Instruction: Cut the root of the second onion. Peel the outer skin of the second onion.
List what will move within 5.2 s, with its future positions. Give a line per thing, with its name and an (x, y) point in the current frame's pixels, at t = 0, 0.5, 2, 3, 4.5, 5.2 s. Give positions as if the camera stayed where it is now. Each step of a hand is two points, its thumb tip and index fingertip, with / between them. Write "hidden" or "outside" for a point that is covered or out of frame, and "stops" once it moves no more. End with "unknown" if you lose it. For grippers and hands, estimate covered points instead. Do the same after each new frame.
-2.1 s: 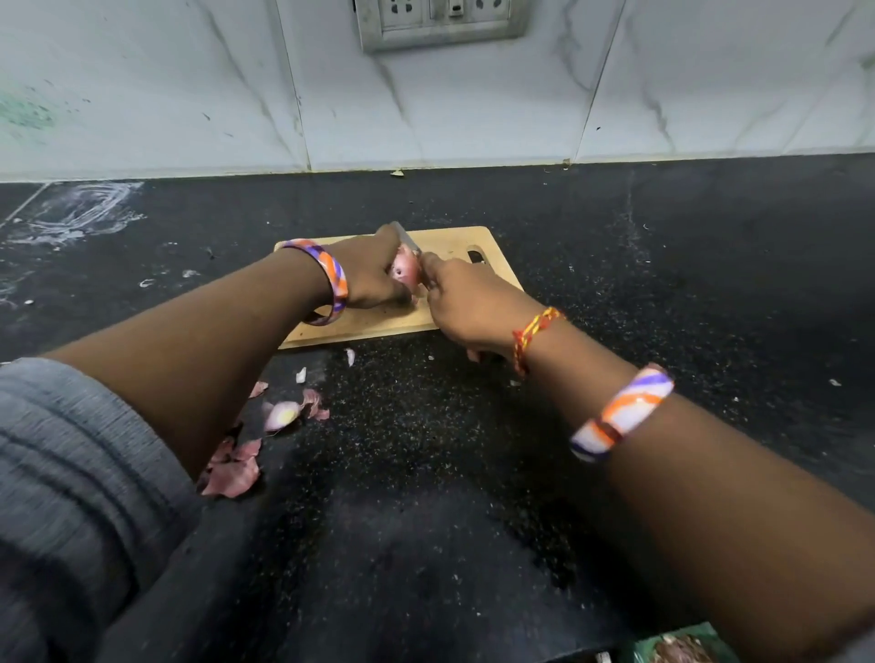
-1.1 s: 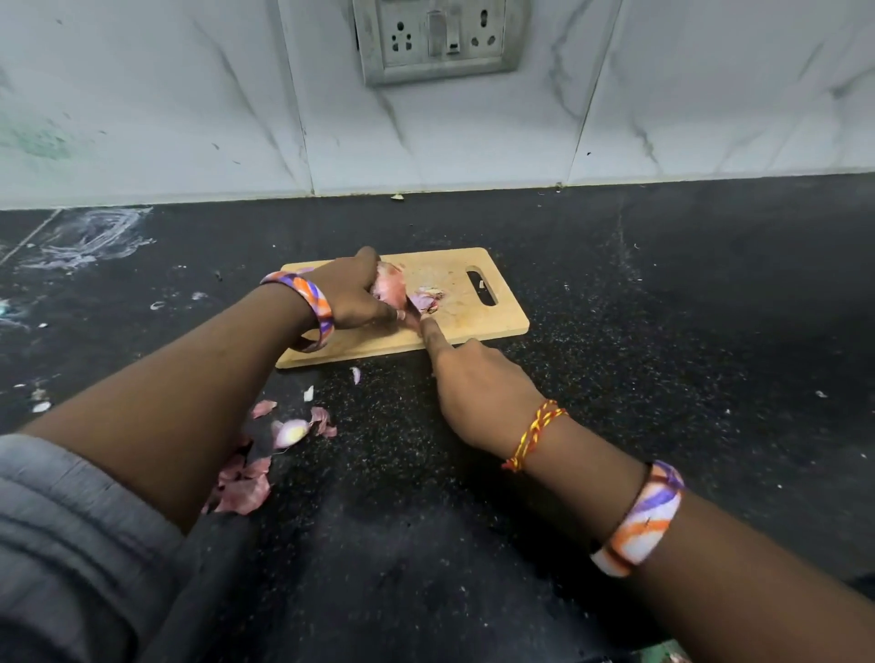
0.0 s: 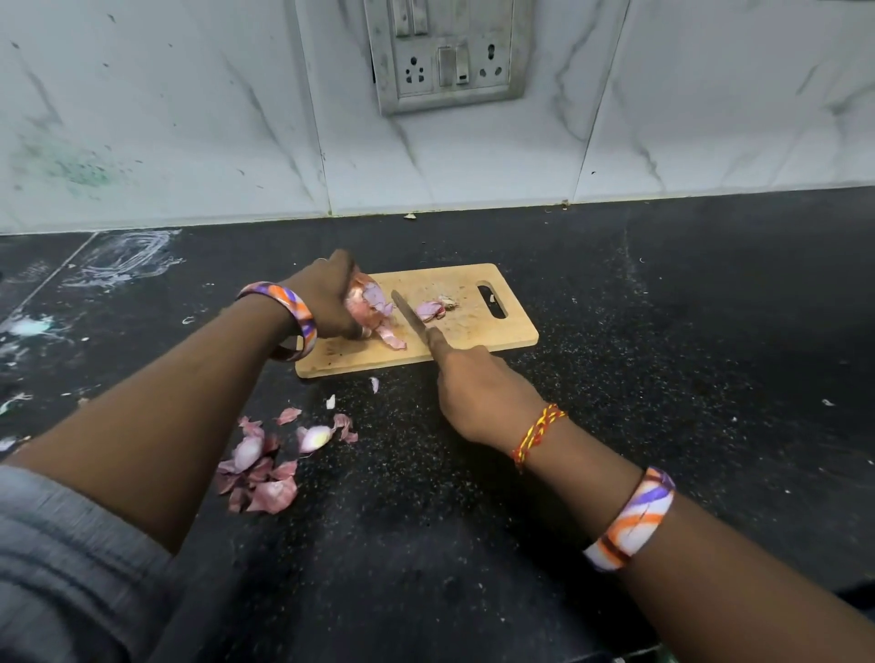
large red onion: (365, 301) (396, 295) (437, 338) (444, 331) (438, 332) (422, 346)
black-handled knife: (425, 332) (504, 314) (515, 331) stops
left hand: (369, 331)/(358, 270) (413, 324)/(390, 267) (387, 330)/(401, 304) (416, 318)/(420, 317) (428, 327)/(436, 298) (371, 295)/(371, 313)
right hand: (445, 375)/(423, 312) (504, 355)/(503, 310) (446, 315)/(431, 325) (415, 364)/(431, 303) (422, 356)/(426, 305) (424, 362)/(431, 324)

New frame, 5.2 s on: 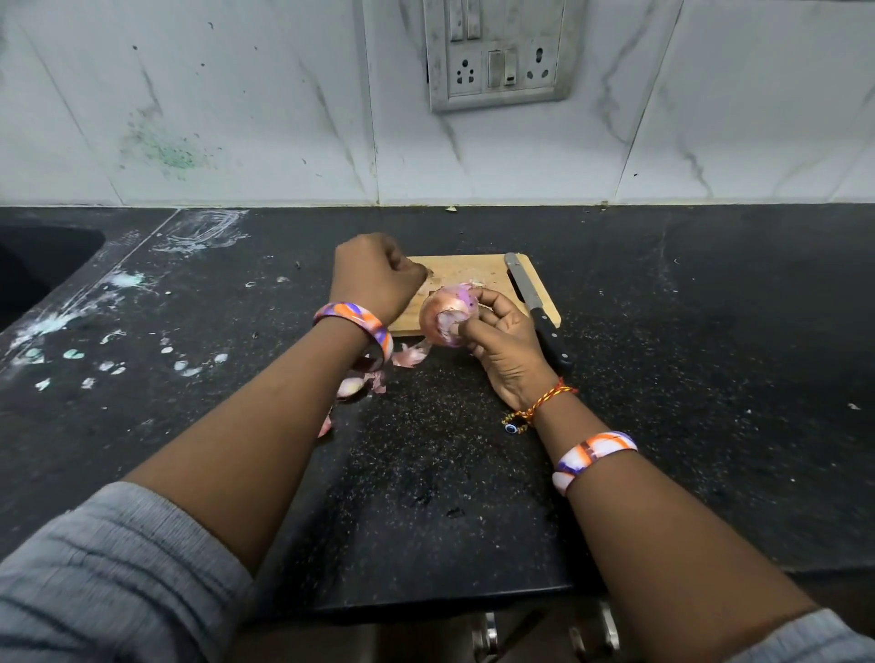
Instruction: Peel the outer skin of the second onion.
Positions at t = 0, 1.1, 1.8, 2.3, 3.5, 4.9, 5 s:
large red onion: (448, 316) (456, 312) (454, 312) (452, 310) (463, 306) (461, 306) (469, 301)
left hand: (407, 266)/(406, 280) (444, 301)/(443, 303) (445, 302)/(433, 301) (447, 295)/(425, 288) (444, 290)/(437, 295) (444, 298)/(432, 299) (443, 292)/(442, 297)

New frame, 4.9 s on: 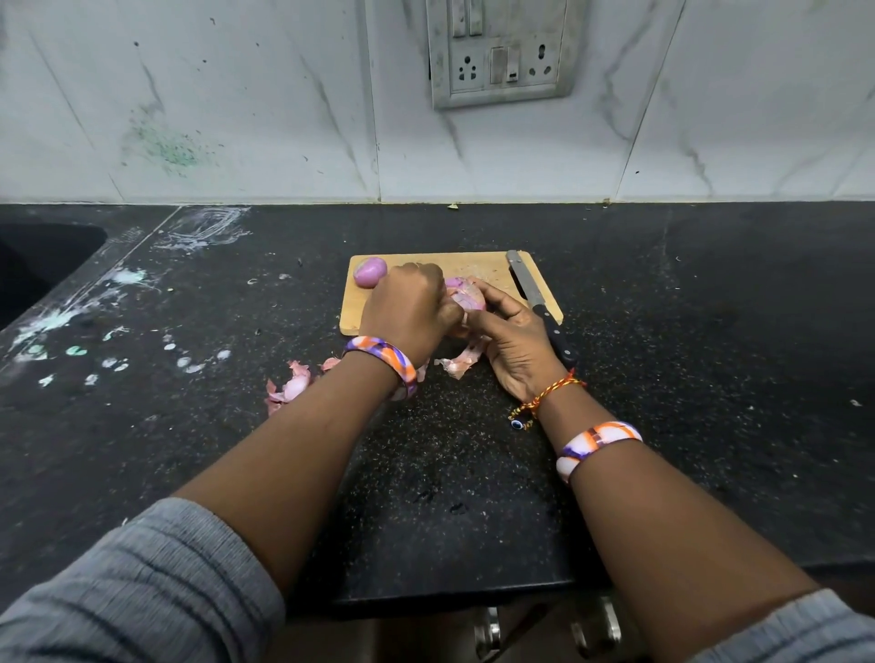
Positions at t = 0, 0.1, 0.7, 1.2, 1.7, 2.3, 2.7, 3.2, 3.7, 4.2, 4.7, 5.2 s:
large red onion: (463, 302) (471, 298) (472, 297) (471, 300) (479, 299) (478, 297) (475, 297) (490, 288) (487, 289) (485, 292) stops
left hand: (446, 295)/(435, 295) (446, 288)/(444, 293) (450, 288)/(447, 287) (445, 271)/(436, 284) (474, 275)/(469, 277) (442, 263)/(446, 265) (421, 293)/(411, 283) (472, 279)/(454, 283) (461, 278)/(463, 286) (462, 279)/(459, 274) (472, 298)/(478, 278) (470, 287)/(479, 271)
right hand: (457, 319)/(460, 283) (462, 314)/(465, 281) (466, 314)/(468, 279) (466, 309)/(463, 280) (481, 299)/(483, 271) (474, 304)/(478, 276) (475, 307)/(481, 272) (488, 296)/(496, 265) (481, 300)/(488, 265) (485, 294)/(487, 265) (495, 289)/(488, 279) (498, 286)/(493, 279)

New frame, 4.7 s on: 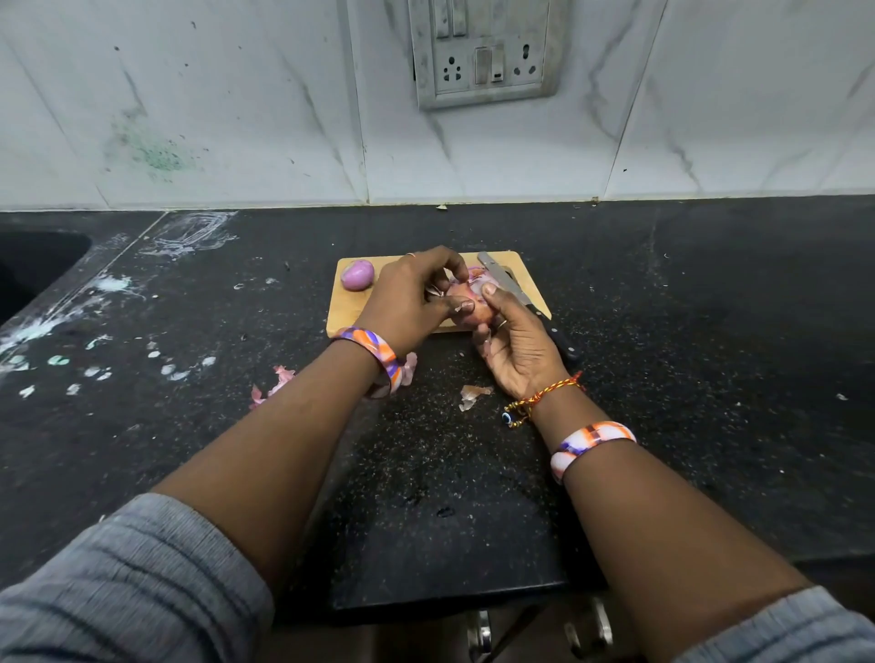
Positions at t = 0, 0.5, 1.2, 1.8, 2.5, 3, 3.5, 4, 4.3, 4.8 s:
large red onion: (473, 301) (474, 299) (478, 297) (466, 302) (467, 307) (468, 301) (457, 304) (461, 305) (462, 307) (455, 312)
left hand: (457, 300)/(463, 279) (455, 289)/(464, 272) (453, 295)/(460, 296) (433, 264)/(428, 277) (427, 273)/(433, 269) (419, 280)/(438, 286) (431, 290)/(432, 288) (445, 301)/(458, 277) (432, 295)/(451, 290) (437, 289)/(450, 285)
right hand: (480, 290)/(473, 280) (484, 287)/(479, 280) (489, 288)/(481, 267) (480, 290)/(475, 265) (450, 297)/(460, 283) (462, 300)/(466, 269) (466, 295)/(461, 279) (472, 289)/(459, 282) (469, 290)/(454, 284) (462, 294)/(449, 291)

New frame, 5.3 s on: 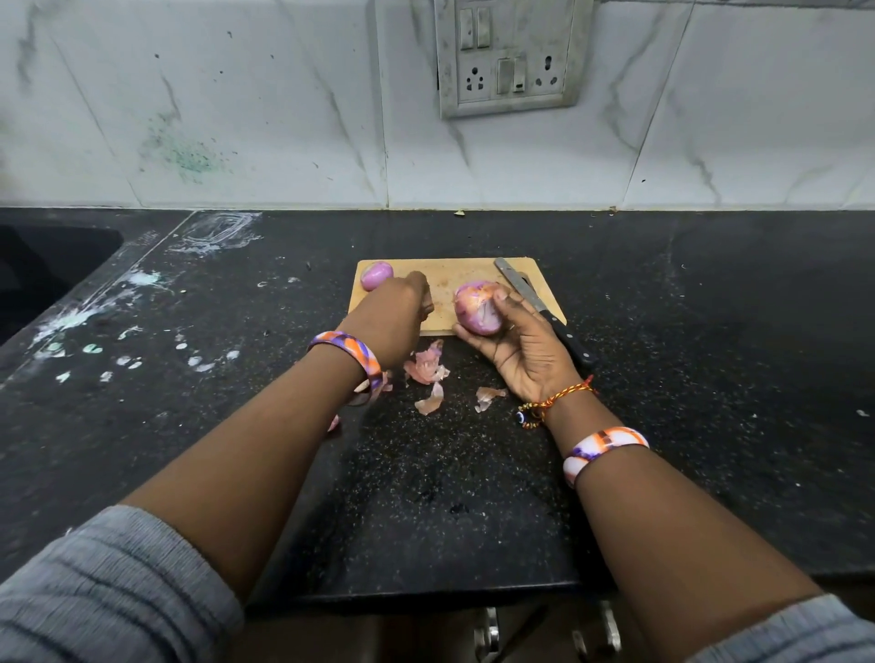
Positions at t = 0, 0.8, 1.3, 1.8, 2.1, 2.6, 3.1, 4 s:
left hand: (408, 307)/(426, 305) (465, 305)/(441, 330) (453, 294)/(459, 304) (451, 299)/(459, 308) (462, 295)/(439, 317) (443, 285)/(432, 307) (424, 304)/(451, 301) (447, 279)/(450, 292)

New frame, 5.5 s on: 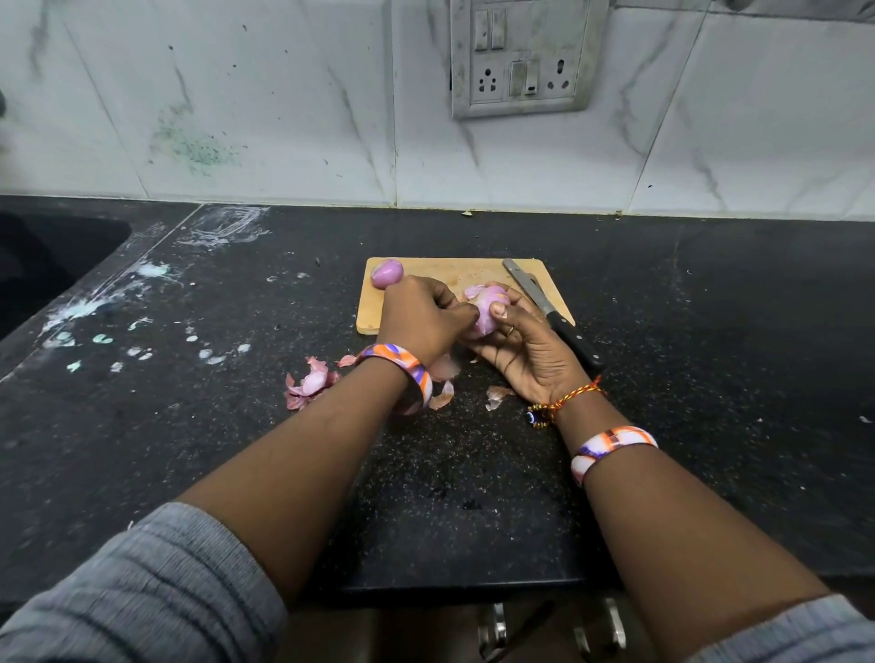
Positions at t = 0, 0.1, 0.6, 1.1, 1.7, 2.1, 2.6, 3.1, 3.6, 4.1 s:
large red onion: (487, 310) (491, 308) (503, 304) (502, 305) (501, 306) (502, 305) (503, 305) stops
left hand: (462, 310)/(458, 324) (466, 310)/(462, 323) (492, 315)/(495, 288) (487, 314)/(496, 294) (477, 317)/(490, 297) (488, 321)/(491, 302) (483, 315)/(494, 299) (482, 314)/(498, 295) (488, 317)/(493, 310) (512, 293)/(499, 302)
right hand: (484, 308)/(482, 287) (491, 302)/(492, 286) (525, 277)/(494, 275) (522, 279)/(485, 288) (520, 280)/(481, 286) (524, 283)/(481, 287) (523, 283)/(485, 288) stops

